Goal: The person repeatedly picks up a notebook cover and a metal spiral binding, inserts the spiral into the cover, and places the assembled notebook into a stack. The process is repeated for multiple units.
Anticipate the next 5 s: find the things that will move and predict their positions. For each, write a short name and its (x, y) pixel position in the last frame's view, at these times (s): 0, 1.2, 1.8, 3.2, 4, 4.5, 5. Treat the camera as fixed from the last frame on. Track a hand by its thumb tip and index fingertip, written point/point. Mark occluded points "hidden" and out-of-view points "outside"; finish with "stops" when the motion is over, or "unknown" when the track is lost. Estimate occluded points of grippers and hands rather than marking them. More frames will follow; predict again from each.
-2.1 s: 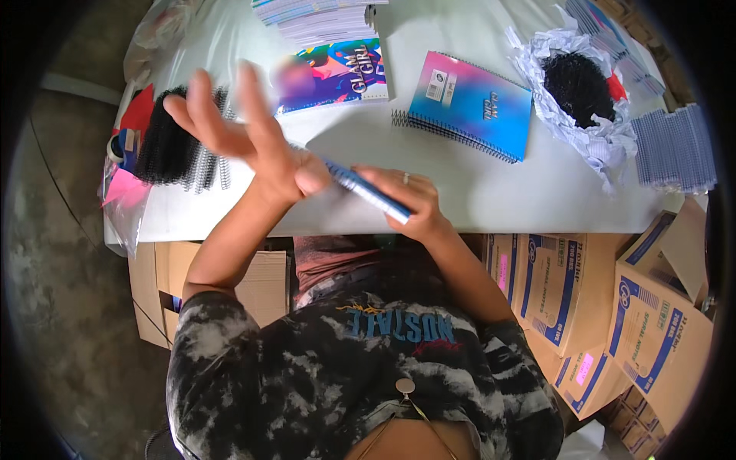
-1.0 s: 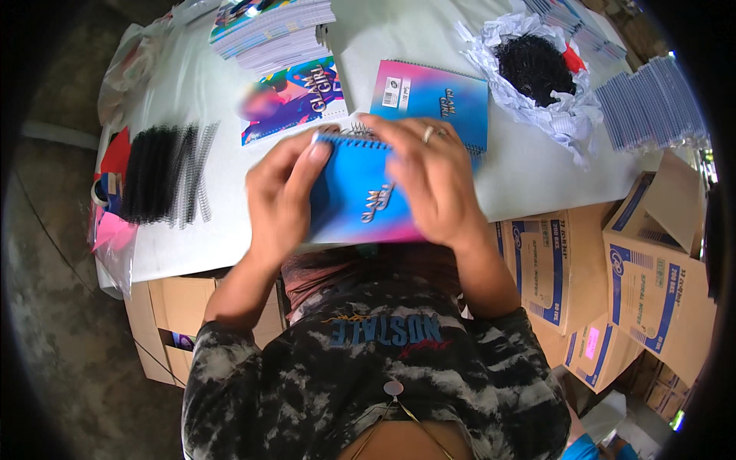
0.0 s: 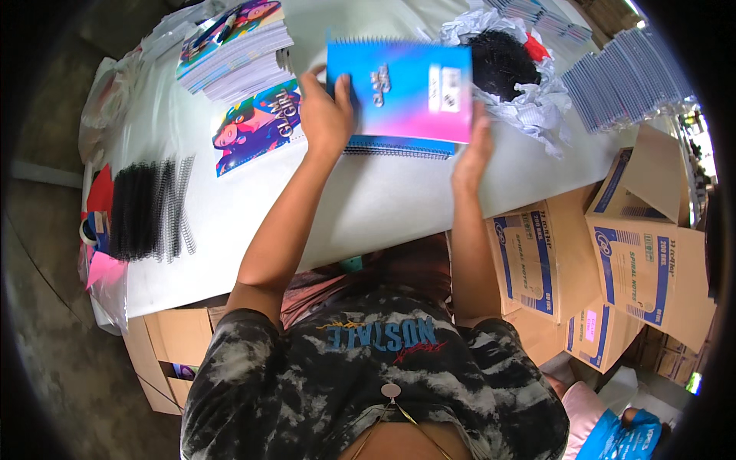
Glam Girl notebook: (399, 91) (386, 106) stops
Glam Girl notebook: (260, 127) (277, 191) (308, 193) (326, 177) (328, 176) (324, 180) (325, 185)
black spiral coil: (398, 40) (386, 70) stops
black spiral coil: hidden hidden hidden hidden (251, 160) (250, 158) (226, 173)
left hand: (346, 81)/(328, 74) (212, 192)/(220, 155) (174, 197)/(166, 201) (268, 182)/(267, 161) (243, 161)/(248, 163) (244, 154)/(251, 164) (249, 167)/(245, 151)
right hand: (483, 119)/(479, 106) (335, 218)/(322, 197) (355, 193)/(347, 182) (373, 179)/(364, 160) (375, 177)/(367, 158) (375, 183)/(366, 166) (371, 187)/(363, 169)

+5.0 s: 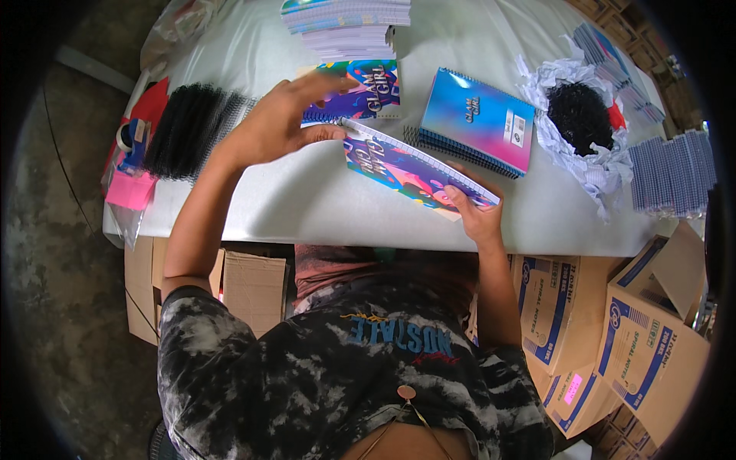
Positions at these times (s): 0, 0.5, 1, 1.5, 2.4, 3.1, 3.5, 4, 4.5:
Glam Girl notebook: (416, 169) (399, 174) (391, 174) (386, 176) (386, 207) (374, 210) (378, 189) (379, 194) (383, 186)
black spiral coil: (316, 120) (330, 126) (327, 121) (324, 131) (299, 153) (315, 170) (318, 137) (338, 160) (334, 138)
left hand: (344, 123)/(344, 106) (334, 130)/(338, 111) (320, 126)/(328, 105) (321, 136)/(326, 113) (347, 246)/(331, 184) (390, 218)/(318, 130) (382, 250)/(372, 187) (392, 211)/(328, 106) (386, 248)/(380, 184)
right hand: (449, 187)/(447, 168) (439, 195)/(433, 179) (419, 190)/(417, 167) (417, 191)/(411, 171) (402, 218)/(395, 203) (393, 214)/(387, 196) (397, 203)/(392, 180) (392, 200)/(385, 177) (391, 197)/(388, 171)

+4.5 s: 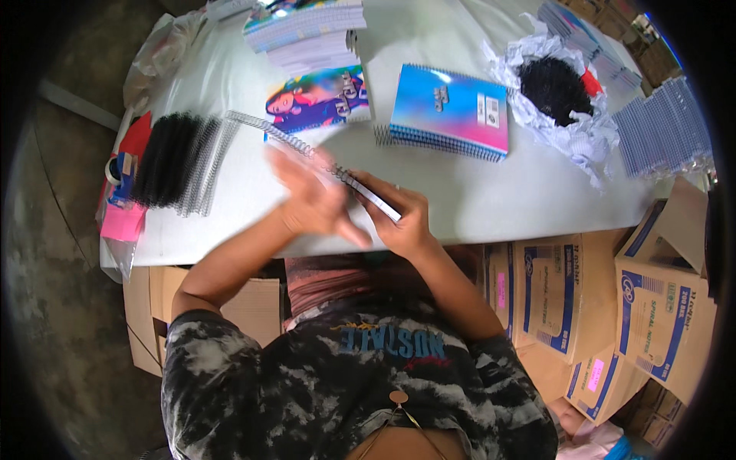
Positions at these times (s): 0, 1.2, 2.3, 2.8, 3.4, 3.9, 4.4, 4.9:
Glam Girl notebook: (357, 187) (399, 207) (466, 87) (449, 103) stops
Glam Girl notebook: (317, 99) (317, 99) (317, 99) (312, 104) (359, 157) (362, 165) (383, 157) (392, 153)
black spiral coil: (297, 144) (411, 160) (462, 123) (436, 134) stops
left hand: (367, 251)/(345, 180) (365, 150)/(371, 136) (403, 88)/(391, 79) (309, 130)/(304, 116) (310, 167)/(312, 145) (207, 195)/(196, 195) (176, 166)/(164, 162) (277, 126)/(290, 138)
right hand: (365, 197)/(355, 169) (392, 161)/(394, 137) (505, 124)/(529, 122) (484, 144)/(523, 136) (396, 180)/(397, 161) (403, 175)/(397, 153) (427, 168)/(427, 145) (433, 165)/(433, 142)

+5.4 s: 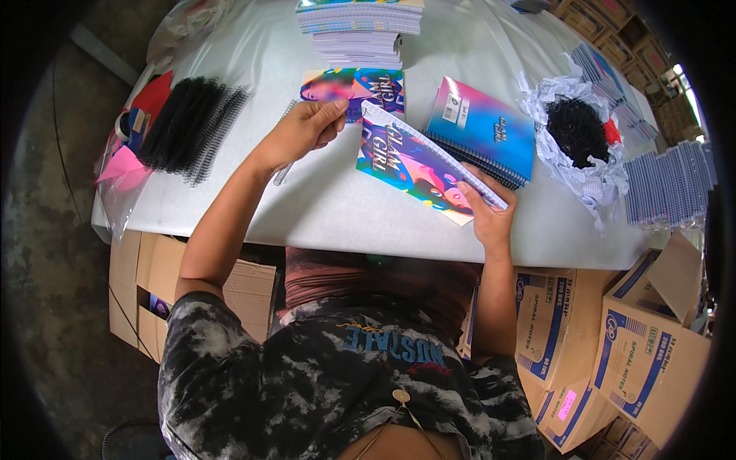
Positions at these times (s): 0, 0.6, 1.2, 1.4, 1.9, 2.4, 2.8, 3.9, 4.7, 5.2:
Glam Girl notebook: (423, 164) (423, 167) (427, 182) (425, 182) (418, 189) (402, 213) (385, 217) (400, 217) (400, 217) (374, 164)
black spiral coil: (297, 144) (286, 155) (359, 128) (285, 140) (351, 125) (296, 127) (308, 163) (306, 120) (338, 151) (372, 158)
left hand: (346, 101)/(339, 132) (347, 100)/(340, 115) (362, 129)/(376, 106) (353, 130)/(363, 114) (382, 159)/(377, 82) (353, 237)/(350, 173) (368, 233)/(352, 164) (391, 237)/(387, 156) (394, 279)/(414, 203) (408, 283)/(421, 216)
right hand: (462, 186)/(462, 166) (459, 195)/(460, 174) (457, 205)/(457, 184) (453, 210)/(453, 190) (451, 214)/(445, 195) (421, 233)/(423, 214) (408, 234)/(407, 215) (411, 215)/(411, 194) (399, 212)/(399, 186) (394, 214)/(406, 178)

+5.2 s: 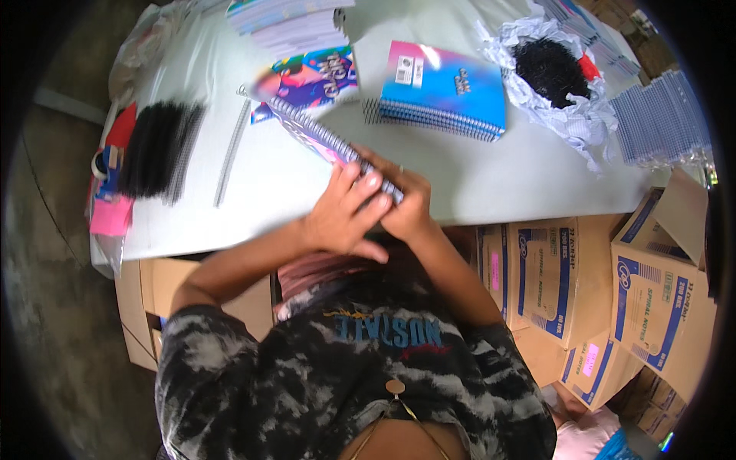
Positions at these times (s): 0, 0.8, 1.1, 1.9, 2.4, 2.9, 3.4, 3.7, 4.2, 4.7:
Glam Girl notebook: (324, 144) (401, 191) (403, 187) (445, 83) stops
Glam Girl notebook: (308, 80) (308, 80) (308, 80) (308, 80) (316, 105) (293, 134) (279, 184) (267, 217) (355, 140) (366, 139)
black spiral coil: (322, 138) (421, 148) (416, 139) (452, 49) stops
left hand: (386, 258)/(377, 186) (384, 142)/(391, 132) (395, 142)/(400, 122) (366, 76)/(359, 65) (335, 155)/(331, 118) (316, 193)/(300, 159) (297, 246)/(289, 200) (258, 258)/(268, 225) (303, 145)/(299, 123) (303, 153)/(306, 133)
right hand: (356, 190)/(357, 151) (399, 155)/(411, 143) (413, 143)/(430, 129) (495, 104)/(510, 106) (407, 145)/(418, 123) (306, 117)/(318, 77) (312, 217)/(339, 164) (414, 162)/(367, 196) (400, 157)/(398, 145) (401, 145)/(399, 130)

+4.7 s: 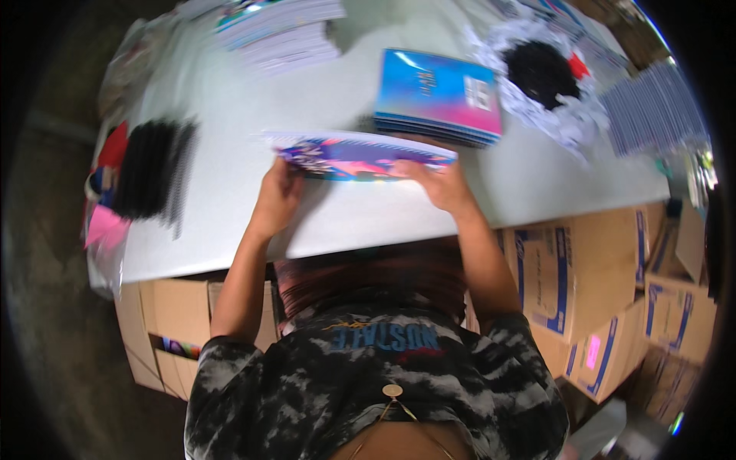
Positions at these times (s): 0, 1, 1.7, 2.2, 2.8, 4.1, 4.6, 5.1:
Glam Girl notebook: (362, 158) hidden (385, 145) (382, 149) (379, 159) (353, 183) (322, 202) (325, 190)
black spiral coil: (182, 184) (280, 180) (288, 122) (277, 127) (236, 172) (257, 117) (223, 162) (247, 171)
left hand: (297, 171)/(300, 151) (284, 208)/(285, 181) (281, 116)/(290, 132) (289, 98)/(291, 131) (292, 103)/(295, 123) (327, 194)/(304, 128) (317, 215)/(245, 130) (289, 210)/(231, 109)

